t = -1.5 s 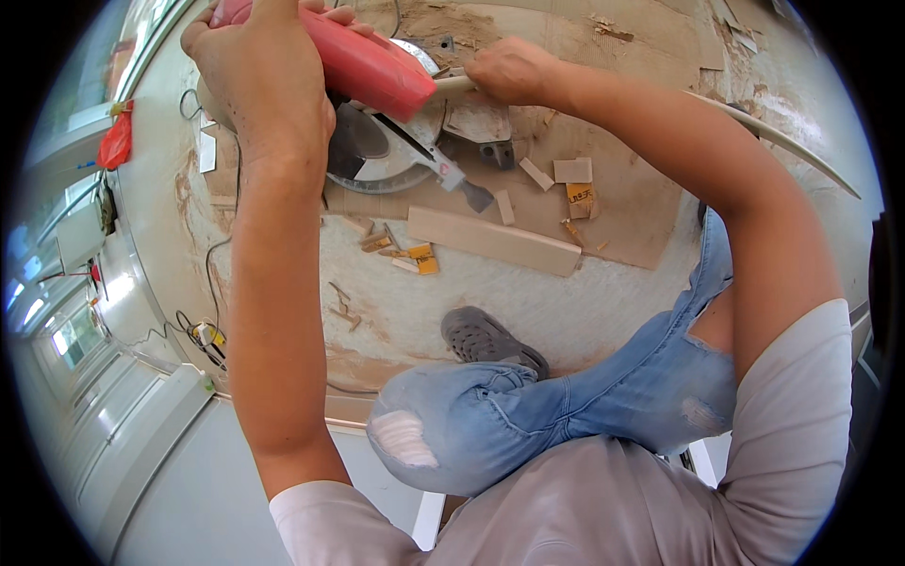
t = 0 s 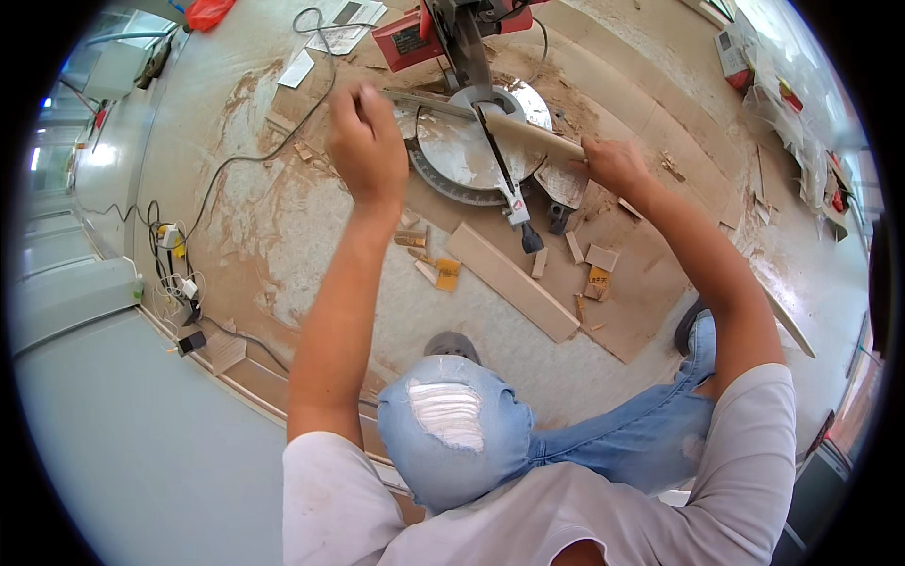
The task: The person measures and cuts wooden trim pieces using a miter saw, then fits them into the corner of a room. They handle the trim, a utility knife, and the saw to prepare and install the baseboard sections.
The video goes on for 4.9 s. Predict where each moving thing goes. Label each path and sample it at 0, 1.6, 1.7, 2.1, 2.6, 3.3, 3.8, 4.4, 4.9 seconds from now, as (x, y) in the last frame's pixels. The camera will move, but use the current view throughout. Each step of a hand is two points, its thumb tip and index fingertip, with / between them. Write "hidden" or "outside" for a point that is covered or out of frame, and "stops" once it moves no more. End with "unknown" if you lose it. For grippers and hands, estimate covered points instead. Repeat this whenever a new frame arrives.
long wooden trim piece: (679, 215) (806, 376) (810, 388) hidden hidden hidden hidden (768, 538) (654, 379)
short wooden trim piece: (512, 282) (283, 365) (276, 369) outside outside outside outside hidden (548, 396)
left hand: (370, 89)/(372, 89) (246, 429)/(239, 392) (241, 454)/(235, 415) outside outside outside outside unknown
right hand: (575, 165)/(595, 154) (794, 389)/(802, 365) (788, 414)/(798, 387) (776, 546)/(792, 501) unknown

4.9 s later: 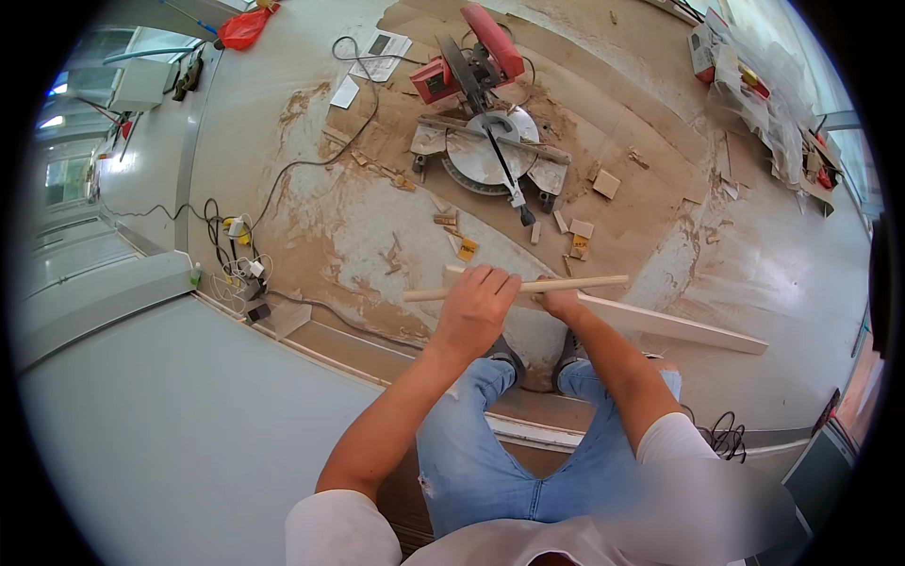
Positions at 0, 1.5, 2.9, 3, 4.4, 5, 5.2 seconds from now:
red miter saw: (481, 113) (486, 119) (498, 112) (497, 112) (513, 123) (490, 122) (491, 122)
long wooden trim piece: (622, 316) (589, 296) stops
short wooden trim piece: (518, 287) (544, 148) (543, 149) (542, 149) (540, 141) (524, 143) (529, 140)
left hand: (505, 296)/(517, 280) (530, 219)/(520, 213) (446, 204)/(445, 189) (446, 204)/(445, 189) (462, 64)/(454, 41) (552, 89)/(554, 78) (535, 101)/(539, 93)
right hand: (536, 293)/(541, 289) (562, 158)/(572, 149) (562, 156)/(571, 149) (562, 156)/(571, 150) (545, 152)/(555, 144) stops

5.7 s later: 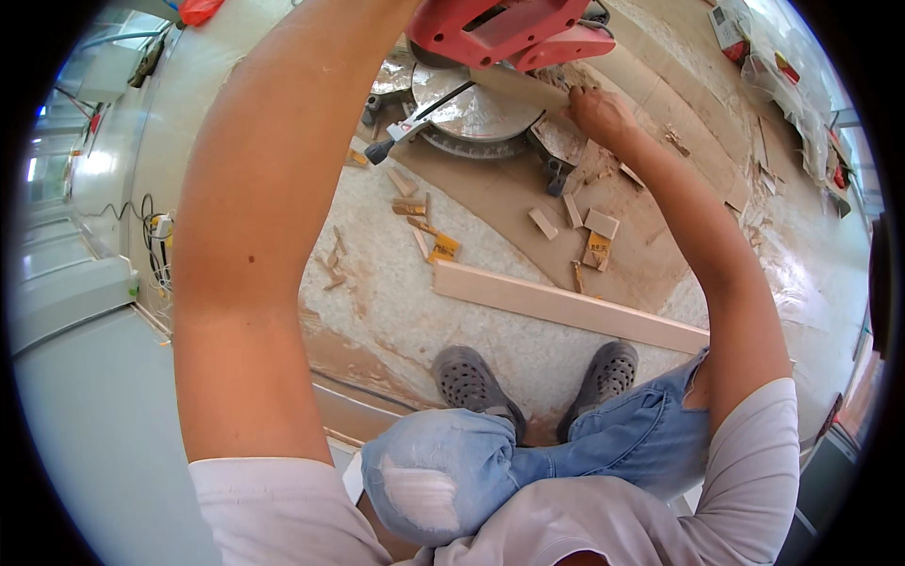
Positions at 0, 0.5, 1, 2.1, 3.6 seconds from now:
red miter saw: (481, 64) (478, 72) (478, 71) (500, 44) (500, 44)
short wooden trim piece: (537, 93) (544, 94) (552, 96) (556, 105) hidden
left hand: outside (507, 7)/outside (427, 99)/(434, 54) (499, 310)/(511, 285) unknown
right hand: (564, 108)/(580, 100) (564, 110)/(581, 102) (557, 107)/(570, 99) (584, 123)/(591, 113) unknown

